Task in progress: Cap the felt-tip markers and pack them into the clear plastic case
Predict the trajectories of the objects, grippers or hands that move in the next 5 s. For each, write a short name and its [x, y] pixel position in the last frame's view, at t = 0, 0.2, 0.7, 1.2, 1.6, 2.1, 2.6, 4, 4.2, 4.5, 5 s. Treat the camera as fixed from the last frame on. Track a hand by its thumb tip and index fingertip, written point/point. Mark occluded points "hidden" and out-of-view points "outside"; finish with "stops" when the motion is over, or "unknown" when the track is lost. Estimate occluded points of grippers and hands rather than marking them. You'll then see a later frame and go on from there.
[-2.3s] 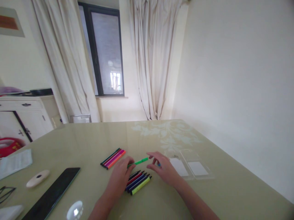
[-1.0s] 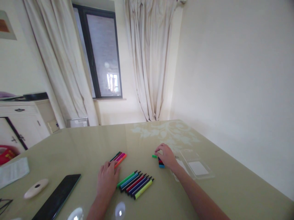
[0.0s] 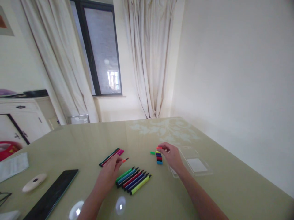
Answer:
orange marker: [122, 161] [124, 167] [121, 173] stops
magenta marker: [120, 153] [120, 153] [119, 159] [136, 162] [137, 163] [121, 168] [119, 172] stops
pink marker: [118, 153] [118, 153] [118, 153] [118, 153] [118, 153] [118, 153] [115, 159] [134, 163] [133, 163] [116, 161] [117, 169]
orange marker cap: [159, 149] [150, 156] stops
magenta marker cap: hidden [121, 151] [124, 155] [141, 159] [142, 160] [151, 159] [152, 156] hidden hidden [152, 157] [152, 157]
pink marker cap: hidden hidden hidden [119, 151] [119, 151] [119, 151] [120, 153] [143, 160] [142, 159] [160, 148] [152, 157]
left hand: [121, 160]/[122, 163] [123, 165]/[123, 170] [115, 162]/[115, 163] [133, 162]/[136, 163] [134, 161]/[135, 164] [122, 165]/[122, 168] [111, 161]/[111, 162] [135, 162]/[136, 165] [132, 161]/[134, 165] [113, 159]/[115, 162] [115, 164]/[115, 169]
right hand: [158, 147]/[157, 148] [150, 156]/[150, 157] [151, 155]/[150, 154] [142, 159]/[139, 159] [145, 157]/[142, 159] [152, 159]/[151, 160] [153, 157]/[151, 158] [143, 158]/[142, 160] [144, 156]/[142, 158] [159, 146]/[159, 147] [153, 157]/[152, 159]

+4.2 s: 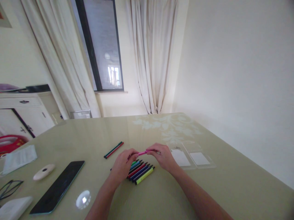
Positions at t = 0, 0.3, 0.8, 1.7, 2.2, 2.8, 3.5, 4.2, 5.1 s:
pink marker: [141, 153] [122, 152] [122, 161] [116, 166] [111, 169] stops
brown marker: [114, 150] [114, 150] [114, 150] [132, 150] [127, 147] [109, 167] stops
dark green marker: [113, 149] [113, 149] [113, 149] [113, 149] [113, 149] [115, 147] [143, 153] [117, 155] [115, 157]
pink marker cap: [147, 152] [163, 142] [156, 150] stops
brown marker cap: [122, 144] [122, 144] [122, 144] [138, 148] [163, 140] [155, 154] stops
dark green marker cap: hidden hidden hidden [121, 143] [121, 143] [120, 143] [149, 152] [164, 142] [158, 141]
left hand: [137, 153]/[138, 157] [118, 152]/[119, 154] [119, 156]/[120, 161] [126, 152]/[128, 153] [124, 149]/[126, 150] [110, 152]/[112, 149] [137, 155]/[139, 155] [113, 154]/[114, 157] [119, 155]/[119, 156]
right hand: [148, 149]/[147, 151] [163, 140]/[163, 141] [156, 151]/[156, 152] [149, 151]/[147, 146] [160, 142]/[159, 143] [154, 155]/[154, 156] [148, 154]/[145, 151] [163, 142]/[162, 142] [161, 141]/[158, 141]

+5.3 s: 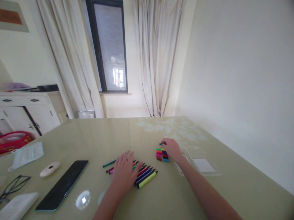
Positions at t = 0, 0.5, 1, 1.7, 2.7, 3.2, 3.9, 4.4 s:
yellow-green marker: [147, 179] [147, 179] [147, 179] [147, 179] [147, 179] [147, 179] [151, 177] [153, 174]
left hand: [140, 162]/[134, 154] [155, 178]/[145, 155] [138, 166]/[134, 152] [136, 164]/[133, 153] [141, 168]/[139, 156] [143, 168]/[140, 156] [146, 170]/[143, 157] [158, 179]/[147, 158]
right hand: [164, 144]/[161, 145] [162, 147]/[159, 147] [150, 174]/[149, 167] [152, 178]/[150, 170] [155, 174]/[153, 171] [156, 174]/[154, 173] [159, 171]/[158, 171] [166, 150]/[169, 155]

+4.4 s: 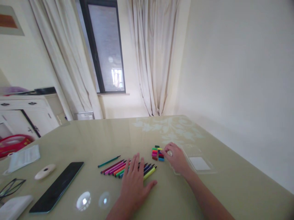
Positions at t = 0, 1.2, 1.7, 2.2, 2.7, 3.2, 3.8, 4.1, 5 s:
yellow-green marker: [150, 173] [150, 173] [150, 173] [152, 168] hidden hidden [145, 167] [141, 168] [128, 168]
bright green marker: [120, 174] [128, 168] hidden hidden hidden hidden hidden hidden hidden
orange marker: [119, 172] [125, 166] hidden hidden hidden hidden hidden hidden hidden
magenta marker: [116, 170] [124, 164] [124, 151] stops
pink marker: [114, 169] [121, 164] [125, 149] stops
brown marker: [112, 166] [120, 161] [125, 148] stops
clear plastic case: [191, 160] [191, 160] [191, 160] [191, 160] [191, 160] [191, 160] [191, 161] [189, 160] [176, 156]
left hand: [154, 178]/[143, 158] [123, 173]/[119, 161] [149, 174]/[134, 156] [116, 167]/[119, 158] [120, 153]/[124, 149] [126, 148]/[130, 148] [143, 158]/[134, 149] [144, 159]/[134, 149] [141, 157]/[136, 145]
right hand: [162, 149]/[165, 154] [132, 187]/[130, 161] [156, 154]/[154, 143] [121, 181]/[120, 162] [130, 165]/[127, 150] [129, 166]/[128, 150] [178, 157]/[177, 149] [172, 161]/[172, 153] [162, 151]/[162, 146]

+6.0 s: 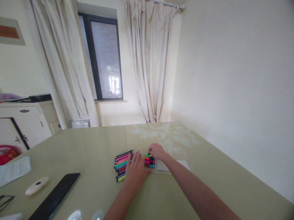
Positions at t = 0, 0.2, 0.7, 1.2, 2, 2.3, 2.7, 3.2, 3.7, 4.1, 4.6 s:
yellow-green marker: [121, 178] [121, 178] [121, 178] [121, 178] [134, 175] [135, 172] [135, 160] [140, 166] [145, 168] [151, 165] [146, 186]
yellow-green marker cap: [157, 156] [157, 156] [157, 156] [157, 156] [150, 153] [150, 151] [150, 149] [154, 156] [152, 163] [161, 153] [158, 180]
left hand: [150, 166]/[144, 155] [149, 165]/[145, 154] [148, 164]/[143, 154] [133, 167]/[133, 167] [131, 175]/[132, 177] [133, 172]/[133, 174] [135, 163]/[137, 161] [140, 167]/[142, 166] [143, 170]/[144, 169] [144, 171]/[145, 174] [127, 173]/[128, 173]
right hand: [151, 152]/[149, 153] [150, 151]/[149, 152] [148, 153]/[147, 153] [155, 158]/[154, 159] [154, 152]/[152, 153] [152, 151]/[150, 151] [152, 151]/[151, 151] [151, 162]/[150, 160] [149, 168]/[148, 166] [158, 155]/[158, 157] [156, 184]/[156, 182]

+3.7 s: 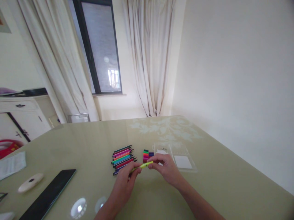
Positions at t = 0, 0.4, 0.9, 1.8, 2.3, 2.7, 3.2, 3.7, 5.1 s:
yellow-green marker: [143, 166] [150, 163] [144, 186] [142, 190] stops
brown marker: [122, 151] [122, 151] [122, 151] [122, 151] [122, 151] [122, 151] [122, 151] [116, 155] [140, 163]
brown marker cap: [145, 162] [145, 162] [145, 162] [144, 167] [144, 172] [144, 171] [143, 171] [146, 162] [148, 162]
yellow-green marker cap: [150, 163] [160, 152] [157, 179] hidden hidden hidden hidden [157, 185] [157, 185]
left hand: [141, 167]/[142, 166] [142, 168]/[144, 171] [125, 170]/[125, 169] [116, 156]/[118, 157] [122, 158]/[124, 160] [114, 155]/[117, 154] [113, 155]/[117, 153] [110, 157]/[112, 157] [135, 165]/[138, 165]
right hand: [147, 165]/[146, 163] [158, 152]/[158, 154] [155, 181]/[155, 179] [144, 168]/[144, 168] [145, 173]/[144, 174] [146, 173]/[142, 173] [145, 173]/[142, 173] [147, 163]/[145, 162] [149, 162]/[148, 160]

